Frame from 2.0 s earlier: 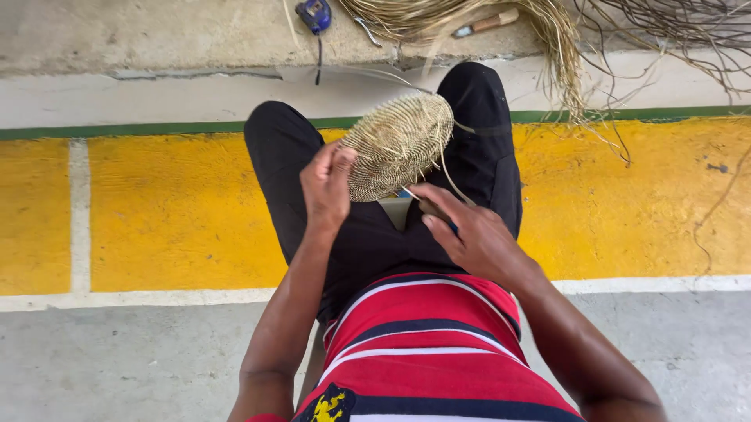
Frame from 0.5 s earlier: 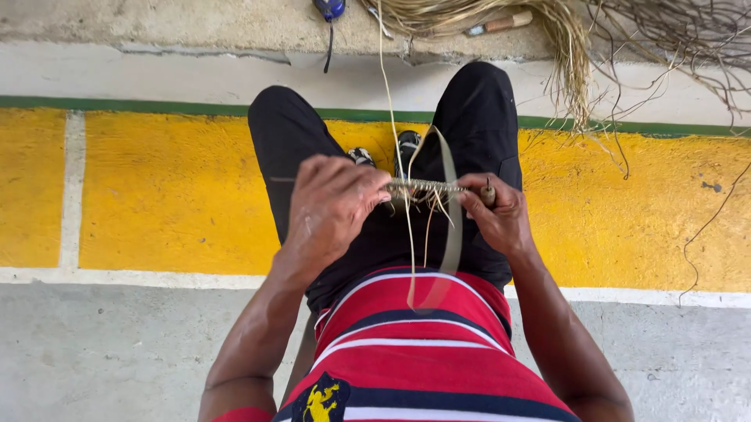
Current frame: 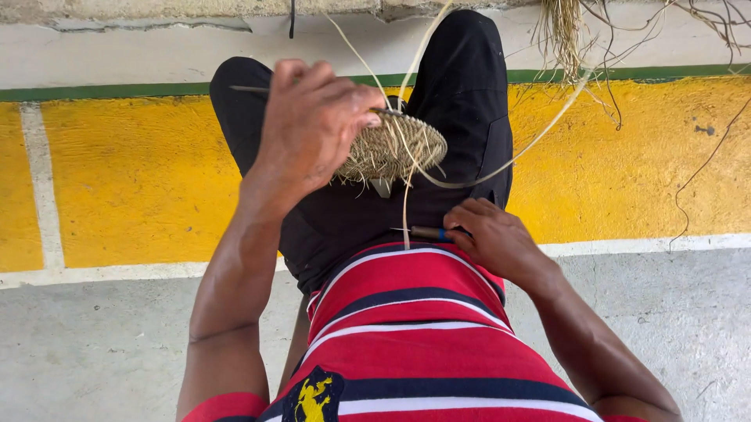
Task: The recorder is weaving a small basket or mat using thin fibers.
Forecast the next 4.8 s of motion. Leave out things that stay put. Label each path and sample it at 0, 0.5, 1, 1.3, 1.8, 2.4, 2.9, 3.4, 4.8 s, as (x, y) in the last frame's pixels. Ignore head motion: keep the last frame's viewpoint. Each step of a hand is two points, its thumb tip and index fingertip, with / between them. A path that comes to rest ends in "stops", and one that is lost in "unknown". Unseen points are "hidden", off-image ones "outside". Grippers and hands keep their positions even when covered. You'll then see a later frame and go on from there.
round woven fiber mat: (381, 143) (405, 180) (378, 181) (384, 184) (387, 162) (396, 155) (397, 153) (407, 152) (417, 142)
long pale fiber strand: (493, 173) (449, 267) (439, 273) (444, 268) (441, 193) (433, 216) (485, 190) (460, 68) hidden
left hand: (377, 115)/(379, 100) (405, 190)/(401, 174) (381, 215)/(354, 200) (370, 208)/(354, 188) (389, 156)/(381, 138) (420, 142)/(413, 127) (403, 141)/(433, 117) (428, 145)/(452, 130) (428, 118)/(451, 101)
right hand: (449, 235)/(450, 217) (427, 196)/(437, 177) (423, 208)/(429, 192) (429, 214)/(414, 200) (432, 175)/(413, 149) (456, 83)/(454, 87) (446, 126)/(448, 117) outside unknown

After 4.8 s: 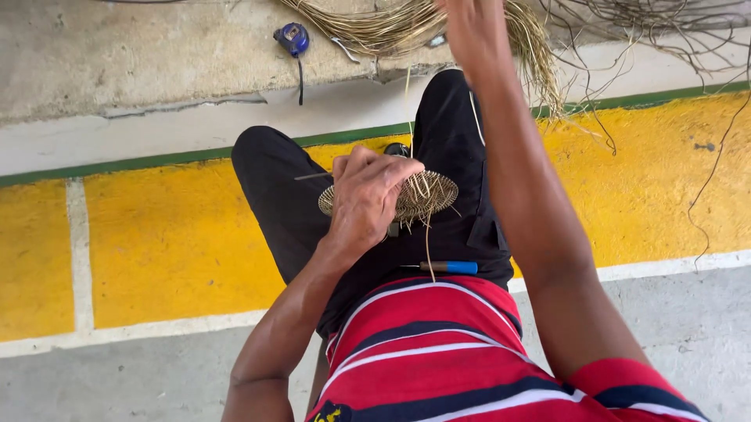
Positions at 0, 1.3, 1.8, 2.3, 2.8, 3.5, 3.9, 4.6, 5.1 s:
round woven fiber mat: (399, 197) (392, 191) (383, 195) (376, 190) (373, 193) (374, 194) (374, 189) (375, 165) (376, 168)
blue-handled awl: (447, 267) (447, 267) (447, 267) (447, 267) (447, 267) (447, 267) (447, 267) (406, 203) (407, 218)
long pale fiber strand: hidden hidden (501, 237) (376, 103) (507, 152) (419, 122) (360, 113) (257, 238) (257, 252)
left hand: (406, 176)/(423, 160) (396, 149)/(402, 133) (396, 150)/(394, 137) (373, 137)/(386, 141) (374, 141)/(381, 146) (376, 153)/(376, 148) (381, 158)/(372, 146) (370, 168)/(358, 157) (374, 172)/(364, 162)

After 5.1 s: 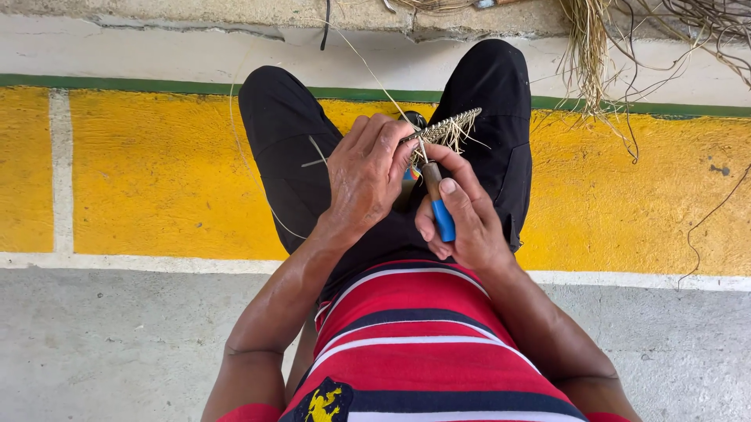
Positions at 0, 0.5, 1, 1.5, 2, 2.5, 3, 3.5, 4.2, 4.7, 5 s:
round woven fiber mat: (420, 138) (415, 136) (411, 172) (419, 179) (410, 171) (408, 184) (408, 179) (401, 178) (406, 181) (411, 183) (415, 184)
blue-handled awl: (438, 199) (442, 212) (453, 245) stops
long pale fiber strand: (270, 209) (270, 201) (258, 168) (514, 44) (473, 82) (506, 157) (482, 182) (584, 141) (512, 88) (442, 96) (463, 92)
left hand: (416, 142)/(408, 129) (417, 133)/(412, 119) (443, 144)/(441, 137) (444, 136)/(443, 133) (442, 119)/(445, 110) (452, 124)/(448, 123) (430, 121)/(436, 132) (428, 114)/(430, 126) (424, 139)/(438, 125) (423, 146)/(441, 127) (427, 154)/(444, 133)
right hand: (448, 181)/(425, 153) (455, 214)/(443, 177) (496, 141)/(490, 153) (488, 76)/(488, 111) outside/(702, 28) (464, 130)/(454, 135) (586, 126)/(587, 146) outside (458, 142)/(469, 141) (439, 150)/(447, 148) (442, 159)/(455, 153)

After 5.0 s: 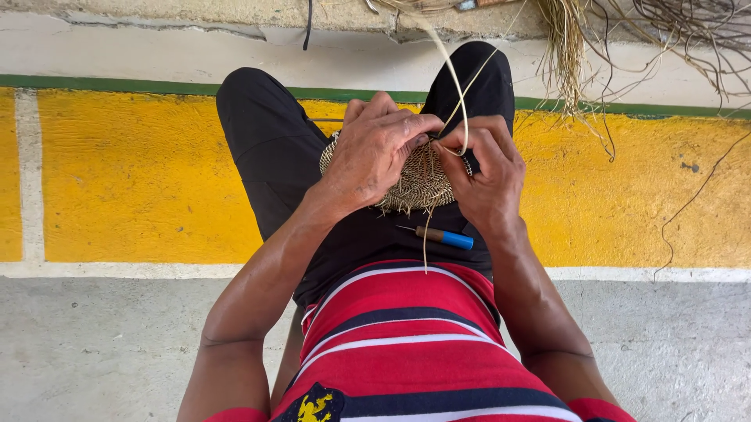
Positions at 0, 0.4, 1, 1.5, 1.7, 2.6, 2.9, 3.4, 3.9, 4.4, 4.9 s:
round woven fiber mat: (407, 175) (409, 175) (409, 179) (410, 184) (411, 183) (409, 180) (410, 184) (411, 184) (412, 182) (410, 172) (396, 151)
long pale fiber strand: (455, 80) (313, 147) (358, 107) (391, 111) (427, 104) (443, 101) (415, 135) (408, 104) (465, 96) (516, 122) (370, 134)
left hand: (418, 144)/(436, 122) (416, 148)/(437, 120) (419, 146)/(437, 122) (419, 158)/(440, 134) (426, 159)/(441, 135) (428, 154)/(421, 145) (424, 154)/(419, 146) (427, 153)/(428, 142) (430, 150)/(426, 143) (429, 130)/(426, 126) (423, 108)/(413, 94)
right hand: (434, 148)/(447, 142) (434, 151)/(440, 138) (436, 153)/(440, 148) (439, 161)/(445, 155) (439, 162)/(446, 160) (432, 161)/(443, 159) (435, 168)/(441, 161) (435, 159)/(445, 156) (433, 159)/(440, 159) (442, 147)/(451, 143) (437, 249)/(432, 233)

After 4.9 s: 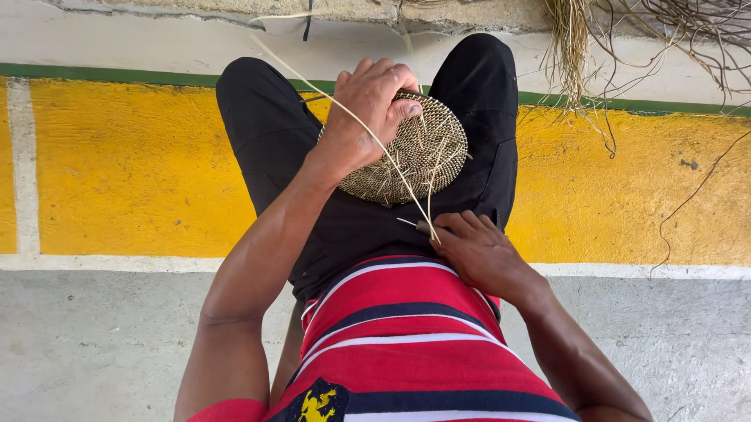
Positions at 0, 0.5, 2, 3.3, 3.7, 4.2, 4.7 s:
round woven fiber mat: (395, 149) (403, 159) (406, 163) (407, 170) (410, 174) (409, 170) (407, 164)
blue-handled awl: (428, 229) (443, 180) (441, 231) stops
long pale fiber strand: (370, 131) (504, 123) (460, 113) (480, 82) (489, 105) (479, 80) (476, 77)
left hand: (423, 105)/(413, 92) (421, 136)/(417, 119) (427, 134)/(421, 111) (420, 153)/(434, 119) (415, 155)/(448, 133) (424, 155)/(444, 127) (430, 145)/(447, 132)
right hand: (436, 247)/(431, 231) (447, 178)/(454, 180) (441, 143)/(449, 140) (432, 152)/(440, 144) (444, 147)/(436, 141) (479, 78)/(467, 91) (448, 94)/(450, 114)

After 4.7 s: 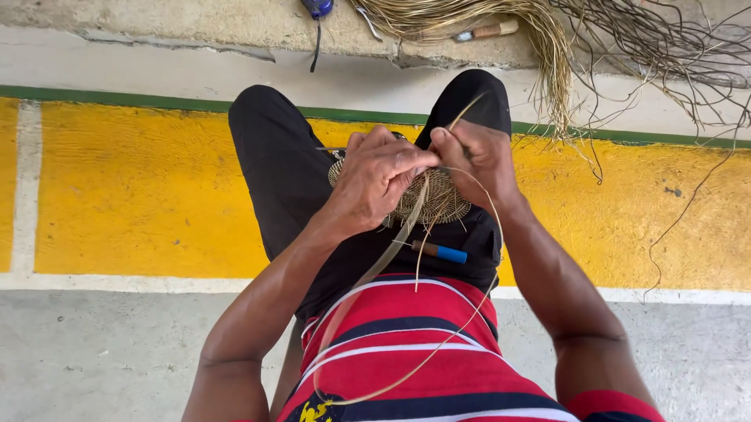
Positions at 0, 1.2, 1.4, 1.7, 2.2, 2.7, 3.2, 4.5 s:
long pale fiber strand: (464, 114) (461, 158) (456, 160) (459, 170) (446, 155) (450, 125) (480, 194) (484, 120)
left hand: (423, 173)/(439, 162) (427, 146)/(427, 142) (424, 144)/(429, 142) (418, 135)/(428, 142) (413, 134)/(426, 133) (418, 153)/(418, 143) (419, 154)/(414, 146) (427, 170)/(428, 166)
right hand: (439, 128)/(441, 146) (477, 163)/(468, 167) (484, 152)/(479, 151) (491, 165)/(485, 160) (462, 170)/(459, 169) (451, 152)/(461, 144) (441, 168)/(449, 168) (468, 135)/(460, 154)

